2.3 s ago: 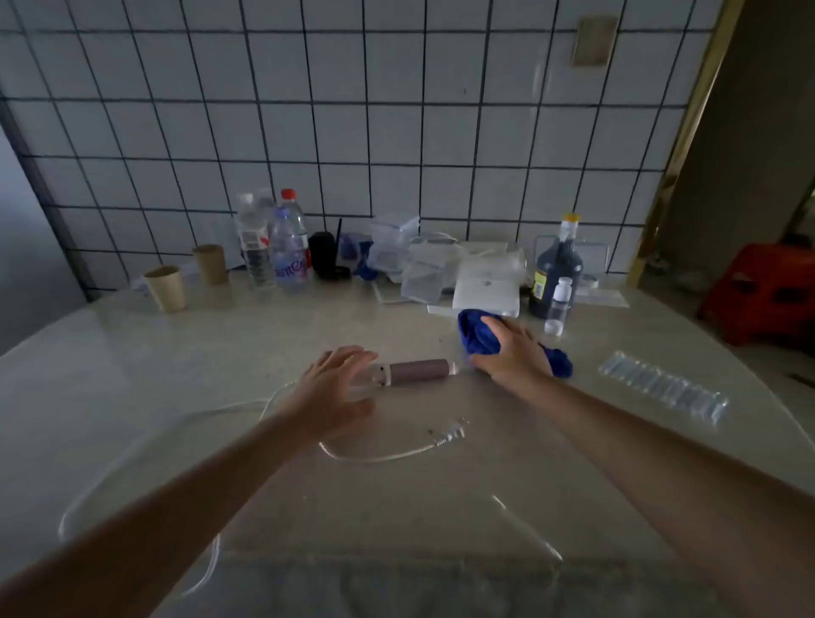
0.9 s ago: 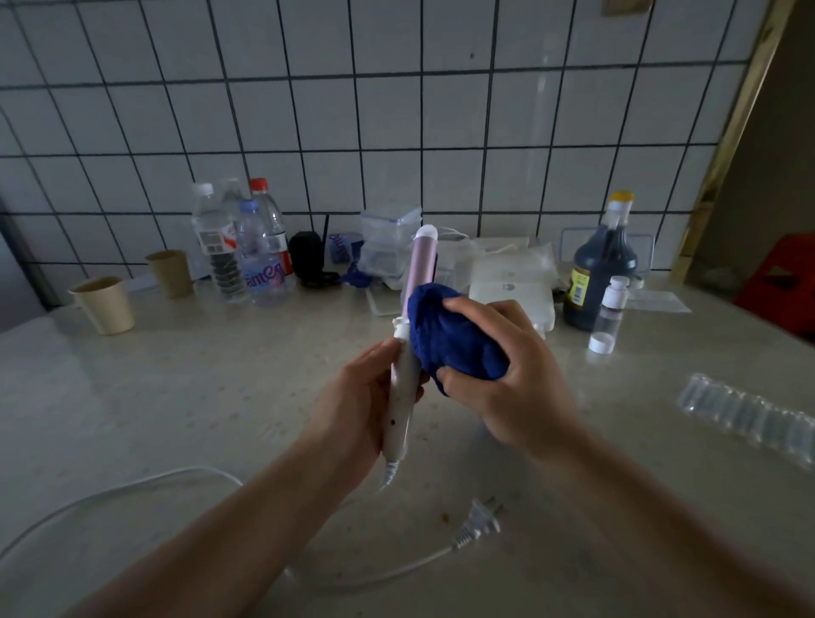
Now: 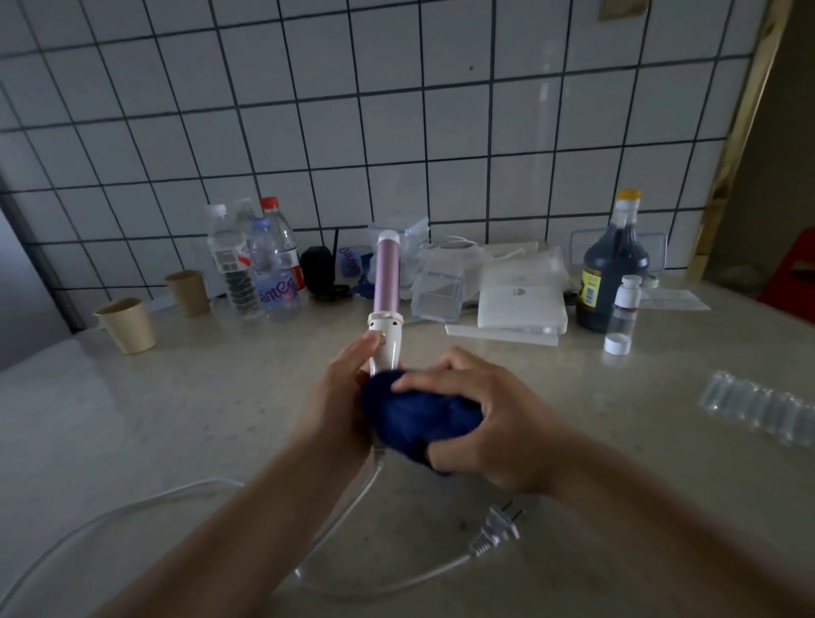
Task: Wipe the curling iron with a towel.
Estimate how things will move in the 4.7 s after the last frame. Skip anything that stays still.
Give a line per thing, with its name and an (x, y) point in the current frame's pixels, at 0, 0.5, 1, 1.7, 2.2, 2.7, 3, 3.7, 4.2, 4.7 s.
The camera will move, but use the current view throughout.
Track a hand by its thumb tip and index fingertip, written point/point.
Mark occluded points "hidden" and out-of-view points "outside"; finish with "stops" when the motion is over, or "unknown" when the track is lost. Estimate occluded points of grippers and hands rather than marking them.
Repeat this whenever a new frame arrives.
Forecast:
pink and white curling iron: (385, 327) (391, 329) (391, 326) (398, 334) (385, 329) (380, 338) (400, 344) (393, 340) (381, 341) (377, 338)
blue towel: (418, 415) (413, 426) (411, 440) (448, 360) (413, 406) (423, 407) (457, 351) (450, 369) (410, 415) (407, 439)
left hand: (384, 334)/(412, 364) (389, 335)/(413, 365) (386, 333)/(404, 359) (392, 342)/(428, 355) (368, 340)/(408, 354) (383, 339)/(394, 344) (402, 337)/(431, 348) (389, 325)/(421, 348) (365, 329)/(414, 364) (361, 332)/(402, 348)
right hand: (429, 453)/(395, 376) (426, 464)/(389, 383) (418, 476)/(383, 407) (438, 386)/(440, 318) (414, 437)/(397, 361) (416, 435)/(402, 364) (452, 379)/(447, 311) (442, 398)/(428, 331) (416, 449)/(389, 383) (417, 462)/(384, 401)

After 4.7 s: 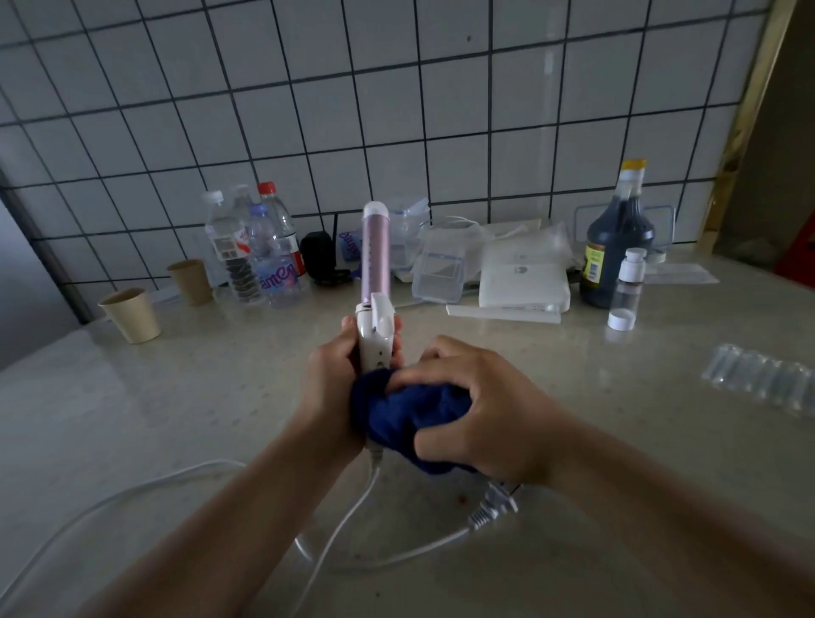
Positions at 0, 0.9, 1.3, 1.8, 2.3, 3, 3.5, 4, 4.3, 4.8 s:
pink and white curling iron: (374, 319) (372, 320) (403, 307) (401, 318) (397, 320) (366, 323) (367, 324) (368, 328) (387, 323) (390, 320)
blue towel: (404, 417) (423, 366) (451, 338) (457, 330) (450, 331) (401, 396) (401, 404) (397, 426) (434, 356) (437, 350)
left hand: (358, 313)/(399, 328) (352, 304)/(379, 325) (395, 303)/(420, 321) (380, 299)/(426, 324) (375, 302)/(421, 332) (345, 304)/(388, 338) (353, 308)/(390, 339) (346, 305)/(393, 345) (369, 308)/(431, 330) (375, 302)/(410, 320)
right hand: (413, 438)/(381, 380) (415, 397)/(403, 327) (444, 360)/(436, 294) (447, 352)/(444, 290) (446, 355)/(442, 290) (399, 425)/(378, 353) (409, 428)/(380, 366) (400, 455)/(371, 390) (422, 379)/(418, 314) (426, 372)/(421, 312)

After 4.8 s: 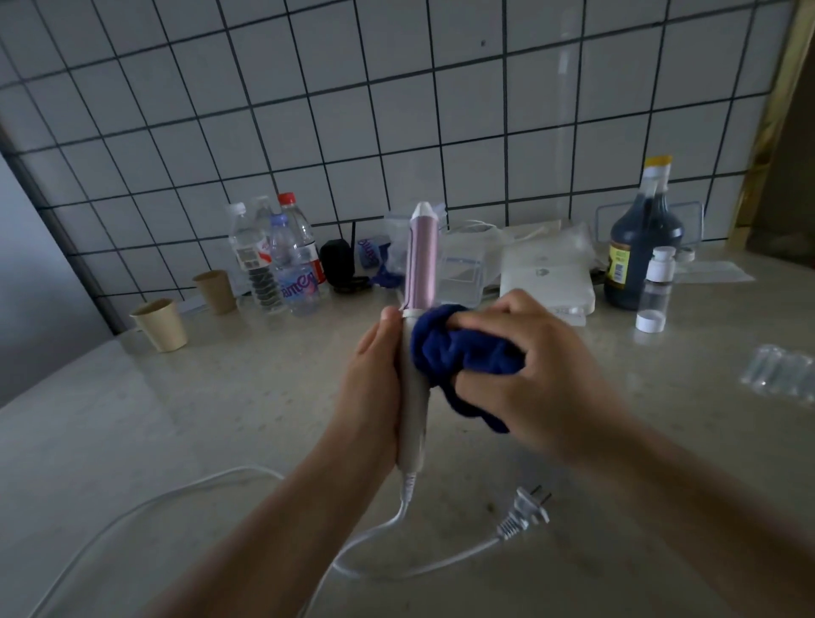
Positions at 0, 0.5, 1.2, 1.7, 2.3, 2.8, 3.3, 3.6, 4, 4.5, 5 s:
pink and white curling iron: (411, 325) (454, 347) (444, 342) (447, 339) (452, 348) (466, 347) (462, 344) (448, 342) (433, 338) (436, 338) (445, 342)
blue towel: (461, 354) (512, 306) (502, 328) (519, 313) (547, 288) (557, 278) (553, 279) (508, 319) (500, 337) (503, 333) (521, 316)
left hand: (397, 308)/(432, 325) (422, 317)/(459, 340) (455, 350)/(454, 357) (469, 350)/(459, 321) (436, 335)/(466, 372) (467, 335)/(481, 360) (445, 328)/(489, 370) (449, 333)/(471, 368) (465, 342)/(452, 360) (473, 357)/(452, 355) (470, 370)/(437, 342)
right hand: (450, 377)/(443, 316) (488, 319)/(498, 264) (482, 338)/(485, 283) (499, 320)/(509, 265) (527, 295)/(543, 244) (531, 288)/(551, 238) (531, 290)/(547, 240) (490, 331)/(494, 278) (476, 350)/(473, 295) (480, 345)/(480, 289) (497, 322)/(505, 271)

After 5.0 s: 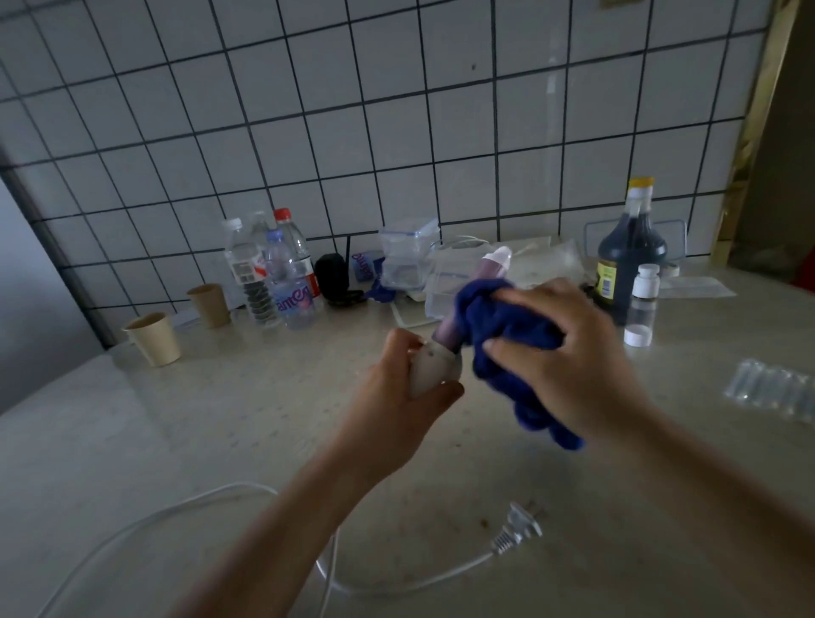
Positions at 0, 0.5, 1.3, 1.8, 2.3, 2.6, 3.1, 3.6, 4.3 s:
pink and white curling iron: (438, 358) (438, 360) (432, 356) (443, 350) (436, 348) (457, 364) (425, 345) (453, 364) (435, 353)
blue towel: (511, 333) (520, 327) (491, 347) (507, 331) (539, 335) (546, 327) (495, 393) (532, 348) (499, 378)
left hand: (462, 385)/(430, 358) (455, 387)/(424, 361) (472, 383)/(428, 363) (429, 343)/(458, 370) (410, 334)/(469, 366) (435, 356)/(469, 379) (412, 345)/(433, 373) (438, 355)/(456, 386) (423, 347)/(443, 381)
right hand: (488, 339)/(495, 289) (499, 327)/(509, 282) (471, 357)/(475, 303) (484, 340)/(493, 290) (520, 301)/(532, 269) (526, 297)/(534, 271) (462, 370)/(461, 323) (501, 326)/(512, 284) (473, 361)/(474, 316)

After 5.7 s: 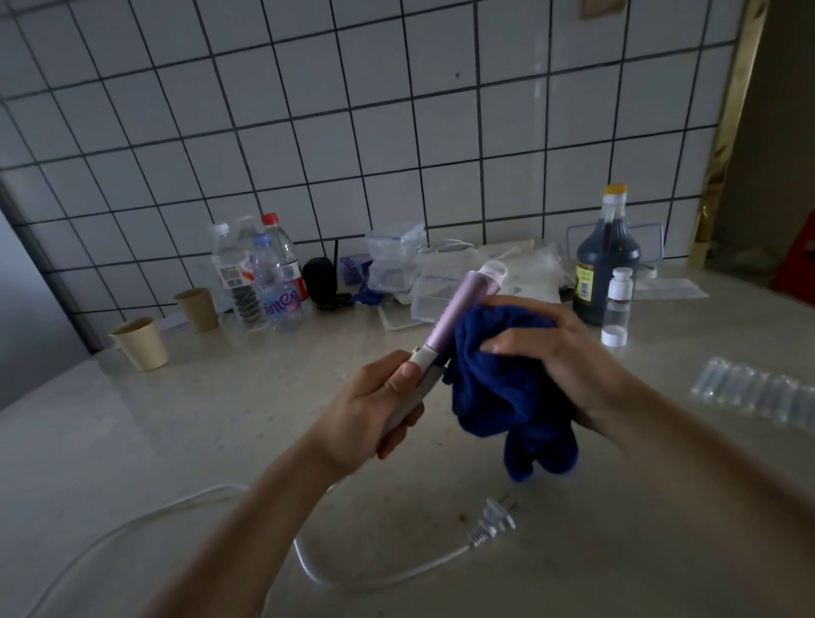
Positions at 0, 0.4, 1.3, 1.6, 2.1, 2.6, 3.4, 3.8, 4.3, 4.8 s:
pink and white curling iron: (428, 358) (413, 363) (412, 359) (421, 358) (394, 346) (367, 335) (396, 340) (434, 367) (425, 374) (433, 372)
blue towel: (506, 387) (489, 408) (479, 404) (485, 394) (522, 355) (498, 367) (498, 366) (531, 340) (501, 415) (529, 361)
left hand: (415, 357)/(425, 389) (411, 360)/(416, 392) (404, 355)/(419, 391) (407, 353)/(427, 388) (368, 332)/(421, 367) (361, 331)/(406, 355) (369, 332)/(430, 358) (413, 357)/(446, 387) (416, 370)/(423, 402) (416, 364)/(435, 393)
right hand: (487, 344)/(465, 315) (470, 366)/(438, 341) (457, 370)/(439, 324) (454, 358)/(445, 322) (519, 304)/(519, 282) (481, 328)/(483, 291) (482, 332)/(486, 291) (518, 301)/(507, 278) (462, 383)/(443, 352) (502, 326)/(493, 295)

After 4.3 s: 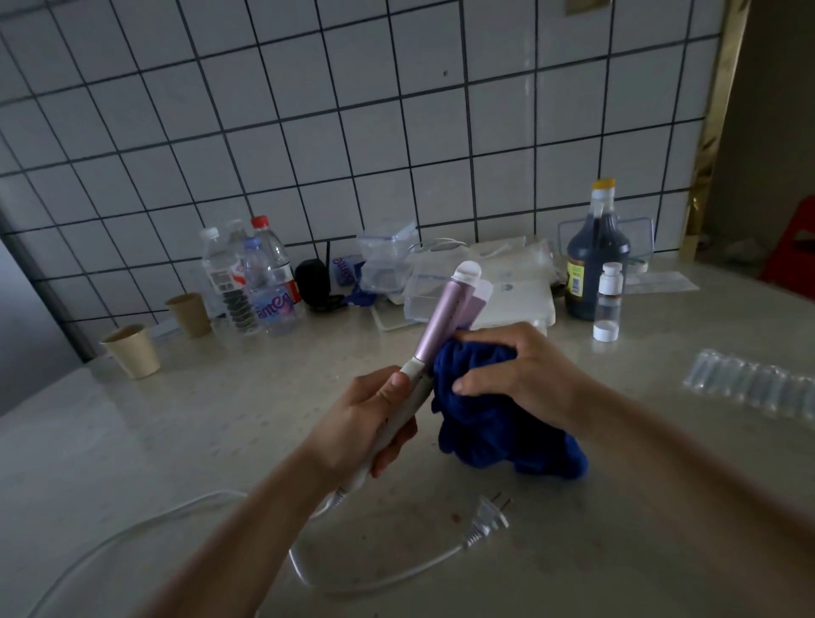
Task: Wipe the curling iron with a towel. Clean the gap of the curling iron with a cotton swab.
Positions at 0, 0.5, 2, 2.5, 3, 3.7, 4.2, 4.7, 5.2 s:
pink and white curling iron: (416, 373) (425, 371) (412, 370) (421, 374) (410, 368) (416, 367) (386, 363) (378, 401) hidden
blue towel: (493, 413) (520, 358) (483, 412) (519, 368) (480, 417) (481, 408) (523, 350) (508, 372) (517, 374)
left hand: (407, 370)/(416, 401) (406, 363)/(428, 392) (399, 367)/(411, 401) (403, 367)/(421, 400) (395, 360)/(411, 398) (404, 361)/(410, 401) (381, 355)/(380, 386) (396, 429)/(371, 402) (447, 386)/(445, 393)
right hand: (453, 382)/(434, 351) (492, 323)/(482, 292) (444, 383)/(427, 347) (488, 332)/(474, 302) (442, 379)/(425, 352) (451, 375)/(434, 344) (501, 319)/(500, 278) (491, 365)/(500, 335) (516, 364)/(524, 328)

